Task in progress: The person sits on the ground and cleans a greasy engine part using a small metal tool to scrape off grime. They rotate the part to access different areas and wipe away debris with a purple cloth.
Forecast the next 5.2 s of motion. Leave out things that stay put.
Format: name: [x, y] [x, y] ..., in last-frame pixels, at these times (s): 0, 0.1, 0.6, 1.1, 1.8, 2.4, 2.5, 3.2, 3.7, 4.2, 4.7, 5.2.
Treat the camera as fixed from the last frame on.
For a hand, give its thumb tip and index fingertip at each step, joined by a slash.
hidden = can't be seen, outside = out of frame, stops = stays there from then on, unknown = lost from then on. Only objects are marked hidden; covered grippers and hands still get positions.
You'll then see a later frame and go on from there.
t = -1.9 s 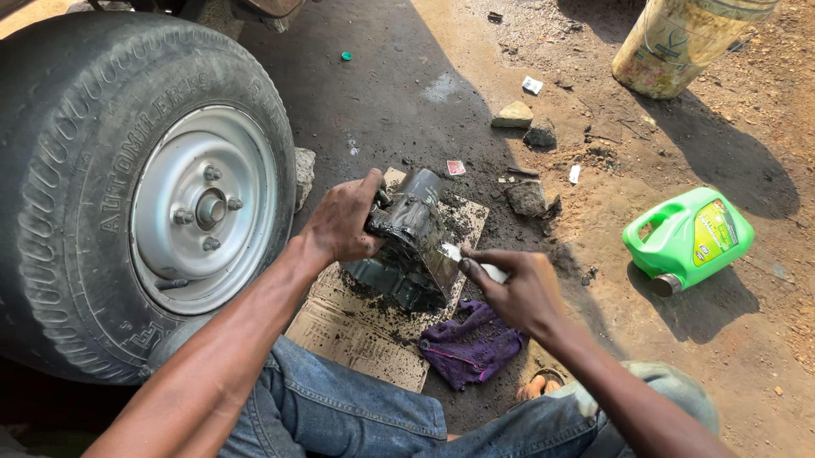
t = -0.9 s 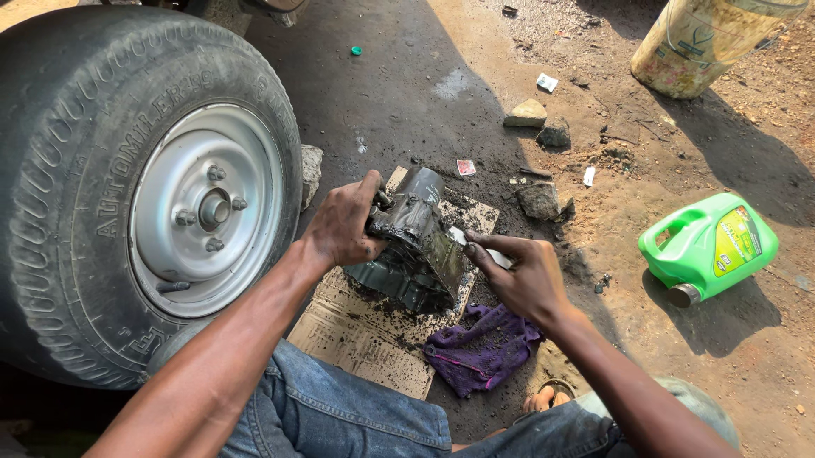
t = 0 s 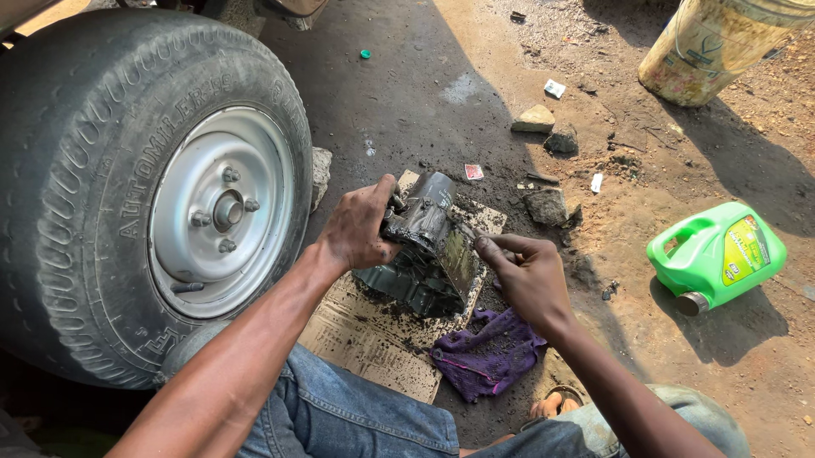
greasy engine cover with oil filter: [423, 247] [421, 246] [418, 246] [442, 258] [410, 249] stops
small flat metal scraper: [484, 243] [476, 238] [475, 240] [489, 252] [431, 240] [419, 221] [423, 224] [430, 236] [440, 255] [452, 263] [456, 269] [452, 271]
left hand: [409, 239]/[389, 207] [408, 233]/[386, 209] [394, 231]/[383, 204] [401, 244]/[418, 208] [409, 173]/[399, 186] [400, 175]/[393, 198] [397, 173]/[392, 197] [390, 169]/[383, 197] [394, 177]/[381, 202] [396, 177]/[377, 203] [403, 176]/[389, 195] [410, 180]/[392, 196]
right hand: [485, 246]/[481, 244] [483, 243]/[479, 240] [477, 239]/[477, 236] [502, 267]/[494, 266] [444, 254]/[442, 247] [430, 236]/[429, 237] [431, 239]/[430, 240] [438, 245]/[438, 252] [452, 263]/[448, 265] [460, 267]/[460, 269] [460, 273]/[471, 270] [462, 277]/[464, 280]

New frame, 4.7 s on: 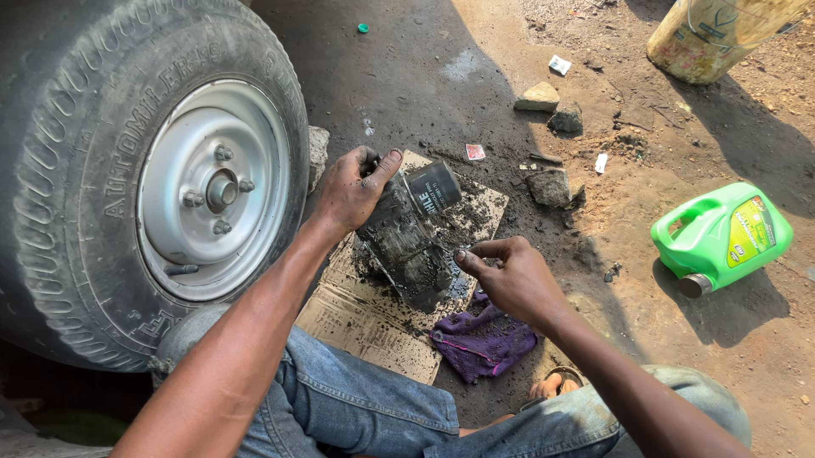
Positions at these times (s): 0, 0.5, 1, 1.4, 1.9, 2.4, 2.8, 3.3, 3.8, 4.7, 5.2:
greasy engine cover with oil filter: [406, 234] [410, 234] [416, 232] [413, 234] [414, 234] [414, 231] [424, 228] [414, 232] stops
small flat metal scraper: [453, 254] [449, 257] [461, 268] [489, 289] [482, 283] [461, 277] [477, 269] [455, 271] [460, 252] [455, 235] [460, 236]
left hand: [398, 157]/[384, 178] [406, 161]/[387, 179] [411, 159]/[393, 171] [402, 164]/[382, 168] [402, 163]/[385, 171] [405, 158]/[386, 169] [416, 152]/[396, 163] [403, 157]/[377, 158] [406, 158]/[377, 161] [407, 159]/[382, 163] [413, 167]/[386, 162]
right hand: [458, 259]/[469, 255] [459, 263]/[462, 266] [465, 272]/[460, 275] [490, 290]/[482, 285] [486, 288]/[480, 283] [468, 293]/[465, 271] [484, 284]/[485, 264] [466, 282]/[460, 278] [469, 262]/[462, 279] [482, 226]/[497, 248] [469, 236]/[473, 239]

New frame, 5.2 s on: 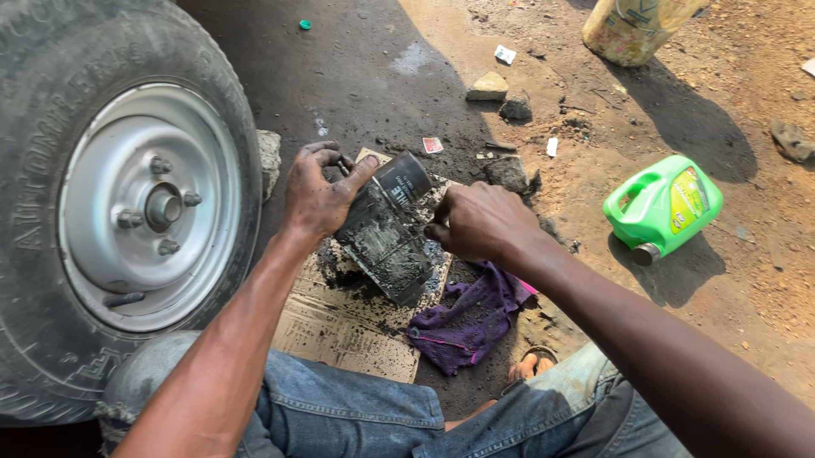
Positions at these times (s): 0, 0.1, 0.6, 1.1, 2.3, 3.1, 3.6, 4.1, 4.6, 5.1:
greasy engine cover with oil filter: [382, 230] [384, 232] [357, 224] [363, 218] [368, 219] [365, 223] stops
small flat metal scraper: [427, 229] [434, 234] [423, 246] [425, 251] hidden [406, 219] [389, 235] [388, 222] [386, 210] [402, 198]
left hand: [372, 164]/[343, 161] [379, 170]/[349, 162] [323, 149]/[319, 161] [333, 136]/[318, 142] [347, 144]/[330, 153] [346, 149]/[330, 157] [331, 144]/[335, 164] [338, 146]/[337, 169] [334, 144]/[338, 168] [331, 146]/[327, 168]
right hand: [436, 229]/[439, 231] [434, 238]/[438, 234] [423, 257]/[416, 239] [426, 262]/[422, 244] [412, 228]/[399, 227] [413, 235]/[406, 232] [399, 242]/[385, 232] [417, 224]/[399, 208] [397, 218]/[386, 218] [415, 213]/[406, 205]

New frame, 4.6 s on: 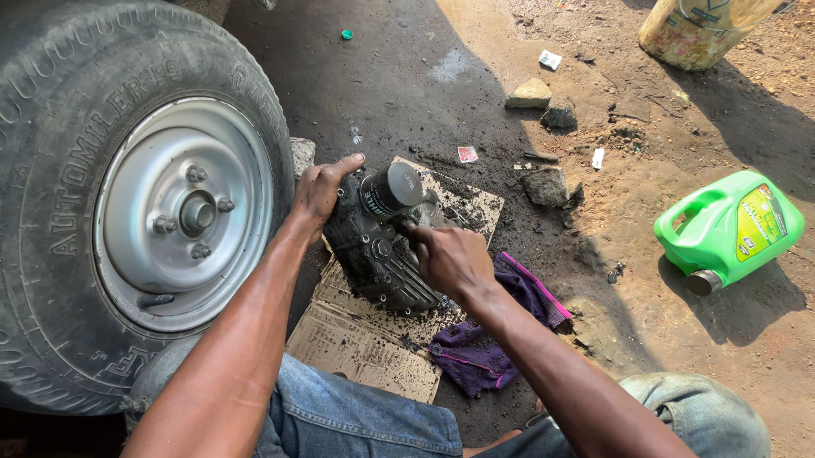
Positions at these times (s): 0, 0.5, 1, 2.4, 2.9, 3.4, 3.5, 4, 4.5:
small flat metal scraper: [406, 225] [422, 214] [398, 229] [404, 231] [407, 228] [423, 226] [426, 234] [412, 239] [405, 219]
left hand: [354, 159]/[360, 182] [351, 161]/[349, 181] [356, 160]/[353, 183] [354, 161]/[350, 189] [352, 158]/[347, 189] [359, 158]/[340, 190] [355, 158]/[349, 188] [352, 158]/[338, 189] [356, 158]/[342, 189]
right hand: [416, 234]/[407, 233] [435, 230]/[427, 220] [423, 236]/[399, 227] [407, 242]/[406, 237] [408, 237]/[408, 235] [430, 255]/[412, 232] [441, 265]/[420, 237] [420, 244]/[417, 241] [421, 229]/[418, 225]

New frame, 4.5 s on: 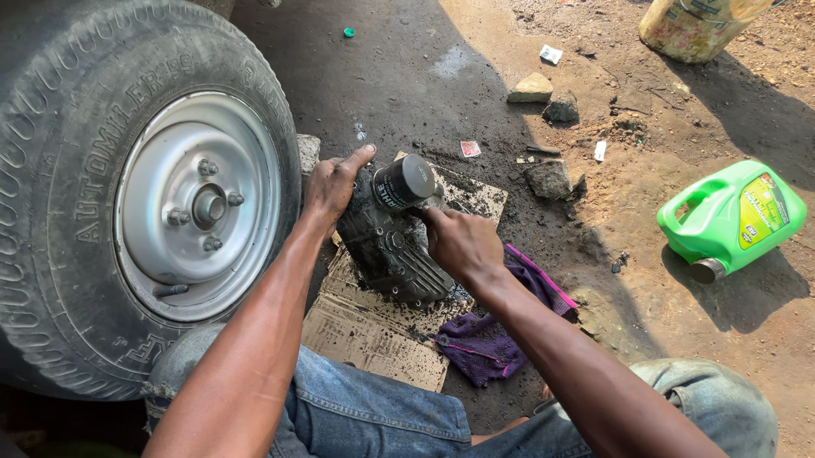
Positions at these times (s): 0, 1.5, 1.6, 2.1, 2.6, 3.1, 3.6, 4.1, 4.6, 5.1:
small flat metal scraper: [414, 211] [447, 234] [446, 231] [439, 227] [432, 222] [438, 216] [430, 210] [419, 223] [413, 216] [431, 219]
left hand: [367, 151]/[352, 182] [371, 147]/[356, 182] [372, 148]/[352, 184] [367, 151]/[363, 176] [371, 149]/[365, 180] [370, 149]/[355, 182] [357, 152]/[353, 182] [347, 148]/[355, 164] [349, 150]/[355, 169] [352, 147]/[356, 163]
right hand: [430, 221]/[426, 217] [444, 254]/[432, 224] [450, 243]/[438, 221] [448, 213]/[434, 213] [443, 221]/[449, 215] [449, 219]/[445, 216] [445, 219]/[435, 218] [420, 224]/[415, 217] [422, 219]/[419, 213] [419, 212]/[421, 213]

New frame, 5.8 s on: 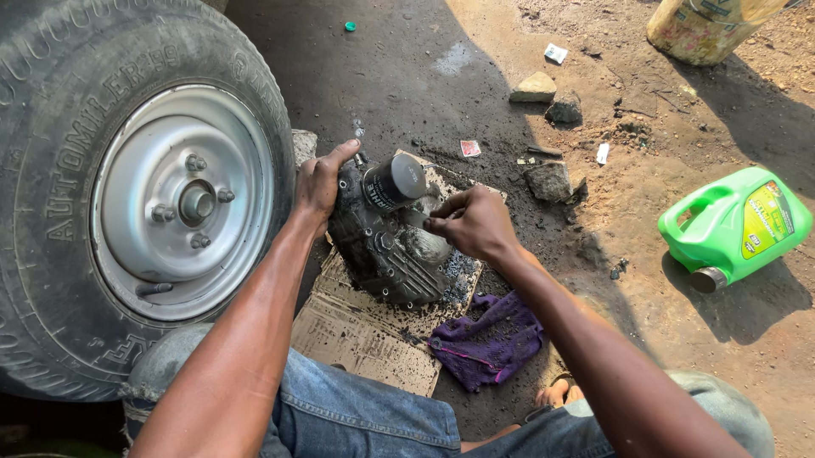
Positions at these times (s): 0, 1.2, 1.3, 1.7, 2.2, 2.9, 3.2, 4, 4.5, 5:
greasy engine cover with oil filter: [386, 230] [393, 239] [397, 225] [425, 51] [400, 202] [391, 163] [366, 241] [394, 238] stops
small flat metal scraper: [425, 218] [521, 227] [522, 228] [535, 221] [538, 212] [532, 205] [513, 228] [469, 230] [456, 235] [467, 230]
left hand: [349, 148]/[354, 167] [379, 155]/[372, 183] [406, 142]/[387, 158] [479, 123]/[461, 74] [429, 246]/[422, 231] [363, 119]/[337, 122] [330, 180]/[332, 194] [371, 195]/[359, 180] stops
right hand: [431, 222]/[435, 219] [526, 235]/[534, 230] [529, 234]/[536, 229] [542, 229]/[552, 225] [547, 218]/[555, 216] [540, 221]/[551, 211] [500, 231]/[503, 213] [460, 243]/[449, 234] [469, 239]/[455, 229] [471, 240]/[459, 234]

